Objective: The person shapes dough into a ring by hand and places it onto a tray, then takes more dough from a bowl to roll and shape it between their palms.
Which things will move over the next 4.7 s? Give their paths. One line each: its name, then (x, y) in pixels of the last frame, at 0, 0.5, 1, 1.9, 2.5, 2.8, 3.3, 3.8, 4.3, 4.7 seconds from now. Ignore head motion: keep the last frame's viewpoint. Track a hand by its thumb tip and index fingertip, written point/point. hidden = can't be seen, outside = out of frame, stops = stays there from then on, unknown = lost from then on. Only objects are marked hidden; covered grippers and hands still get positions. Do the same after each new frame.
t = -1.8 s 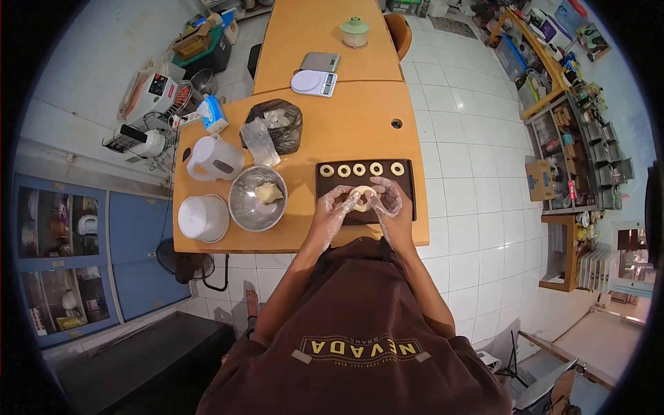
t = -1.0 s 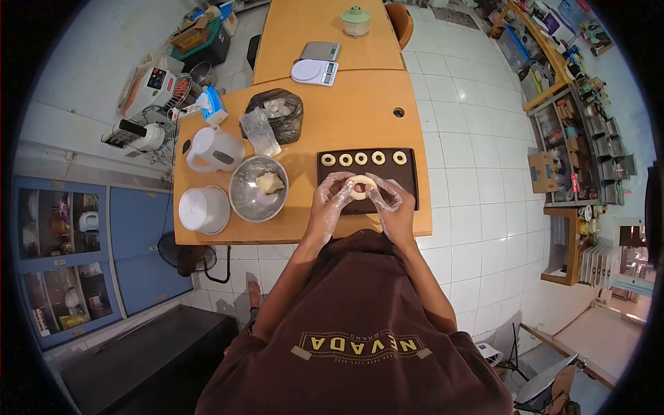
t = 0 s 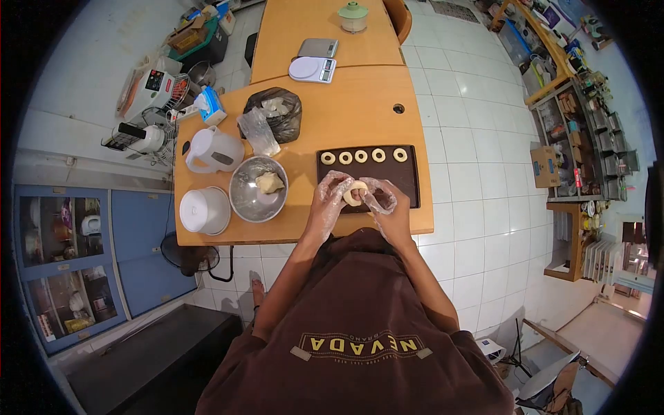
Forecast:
right hand: (363, 194)/(363, 182) (365, 185)/(369, 169) (368, 183)/(367, 172) stops

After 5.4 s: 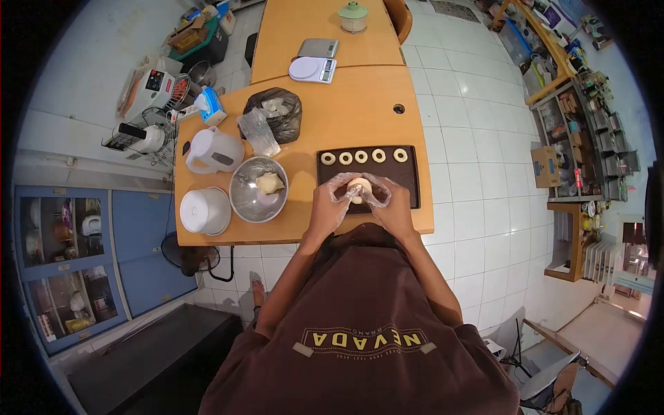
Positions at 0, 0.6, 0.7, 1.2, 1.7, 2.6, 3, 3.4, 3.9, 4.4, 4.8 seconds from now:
dough ring: (359, 190) (360, 189) (361, 190) (364, 190) (371, 194) (349, 187) (322, 194) (299, 189) (310, 196) (326, 192) (330, 185)
left hand: (355, 191)/(358, 176) (353, 194)/(358, 175) (358, 192)/(362, 175) (362, 187)/(364, 174) (365, 193)/(368, 179) (345, 186)/(345, 176) (314, 189)/(320, 174) (287, 189)/(292, 177) (302, 196)/(306, 189) (319, 191)/(320, 181) (323, 185)/(324, 178)
right hand: (367, 190)/(368, 176) (366, 192)/(369, 183) (367, 191)/(370, 184) (368, 190)/(369, 186) (376, 190)/(377, 186) (359, 185)/(359, 177) (328, 188)/(327, 179) (300, 186)/(299, 176) (308, 191)/(310, 185) (328, 189)/(330, 185) (333, 181)/(335, 180)

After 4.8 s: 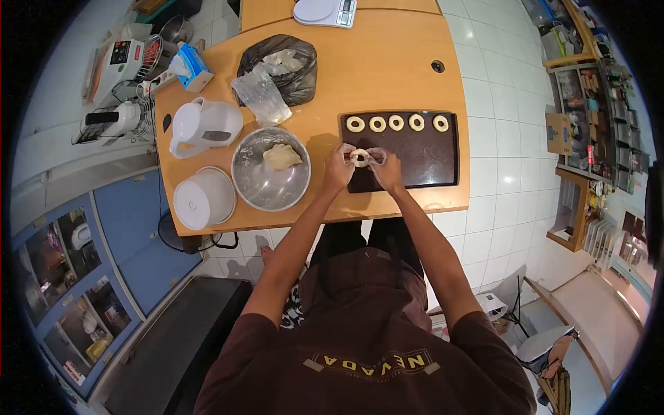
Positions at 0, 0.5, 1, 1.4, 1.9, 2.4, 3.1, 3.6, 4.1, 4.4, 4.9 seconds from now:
dough ring: (360, 158) (358, 143) stops
large dough lump: (281, 157) (281, 157) (281, 157) (281, 157) (281, 157) (281, 157) (281, 157) (281, 157) (286, 156) (276, 156) (260, 174)
left hand: (353, 159)/(354, 151) (352, 146)/(354, 131) (350, 165)/(353, 150) (351, 169)/(354, 148) (345, 204)/(339, 181) (338, 214)/(330, 194) (292, 206)/(285, 193) (266, 187)/(255, 163) (281, 171)/(281, 146) (273, 170)/(266, 145) (265, 179)/(267, 162)
right hand: (366, 156)/(367, 152) (368, 146)/(369, 138) (369, 157)/(364, 142) (367, 158)/(363, 143) (382, 199)/(383, 184) (406, 216)/(404, 204) (364, 219)/(360, 209) (290, 171)/(294, 158) (285, 170)/(295, 155) (278, 168)/(288, 151) (257, 175)/(264, 158)

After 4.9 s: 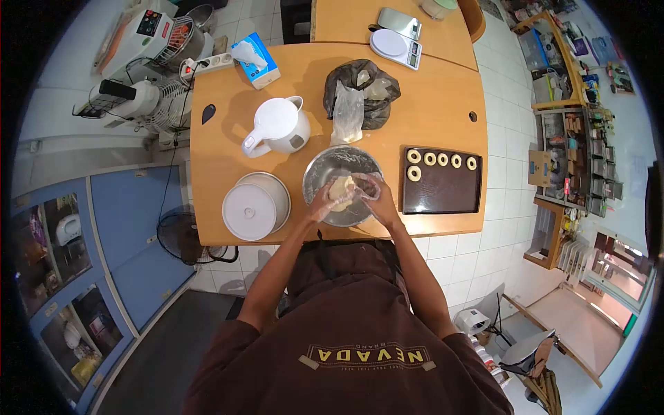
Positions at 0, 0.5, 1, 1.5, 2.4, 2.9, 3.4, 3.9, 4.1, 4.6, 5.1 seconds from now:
large dough lump: (341, 190) (346, 201) (351, 234) (344, 243) (353, 226) (340, 252) (343, 237) (330, 224) (330, 223) (332, 222) (328, 196)
small dough ball: hidden hidden hidden hidden hidden hidden hidden hidden hidden (372, 201) (406, 211)
left hand: (348, 196)/(340, 179) (353, 221)/(351, 195) (357, 247)/(359, 218) (347, 247)/(350, 220) (367, 238)/(364, 214) (347, 231)/(356, 231) (351, 219)/(364, 212) (337, 217)/(342, 207) (335, 216)/(338, 206) (335, 210)/(340, 203) (326, 178)/(335, 180)
right hand: (353, 191)/(356, 176) (351, 211)/(358, 194) (359, 232)/(362, 210) (355, 237)/(357, 221) (371, 180)/(374, 189) (367, 261)/(359, 231) (374, 219)/(367, 202) (352, 196)/(349, 187) (353, 194)/(351, 187) (365, 203)/(362, 195) (403, 212)/(399, 207)

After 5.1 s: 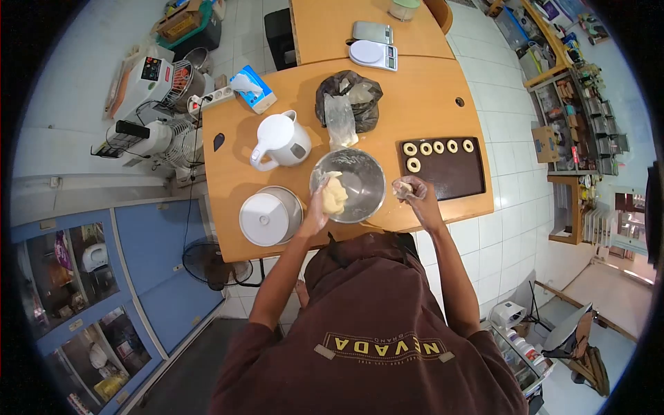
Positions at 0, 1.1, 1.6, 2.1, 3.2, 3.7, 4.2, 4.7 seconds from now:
large dough lump: (333, 195) (350, 189) (345, 187) (337, 190) stops
small dough ball: (402, 190) (403, 206) (393, 202) (369, 182) hidden hidden hidden hidden
left hand: (327, 177)/(336, 178) (353, 194)/(350, 178) (355, 185)/(353, 176) (334, 157)/(368, 152) (484, 168)/(475, 125) (545, 194)/(525, 135) (559, 205)/(547, 144) (576, 207)/(558, 143)
right hand: (399, 191)/(394, 187) (403, 199)/(399, 199) (392, 195)/(389, 196) (377, 186)/(375, 172) (516, 159)/(489, 116) (556, 170)/(532, 127) (587, 192)/(566, 144) unknown

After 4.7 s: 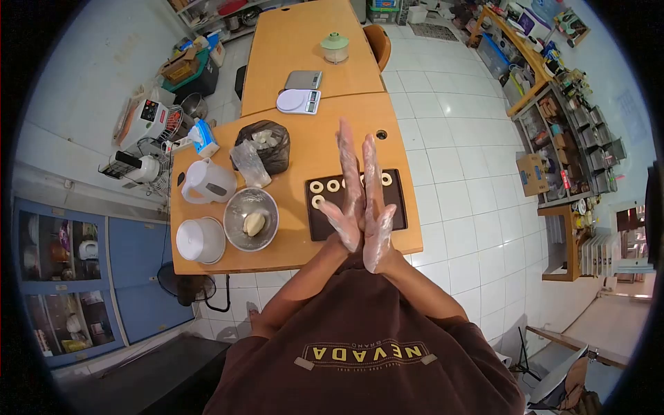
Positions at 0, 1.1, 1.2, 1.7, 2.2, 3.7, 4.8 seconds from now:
left hand: (315, 206)/(336, 133) (280, 198)/(336, 131) (268, 178)/(328, 123) (310, 194)/(341, 146) (291, 184)/(330, 132) (315, 185)/(341, 138) (302, 209)/(341, 140)

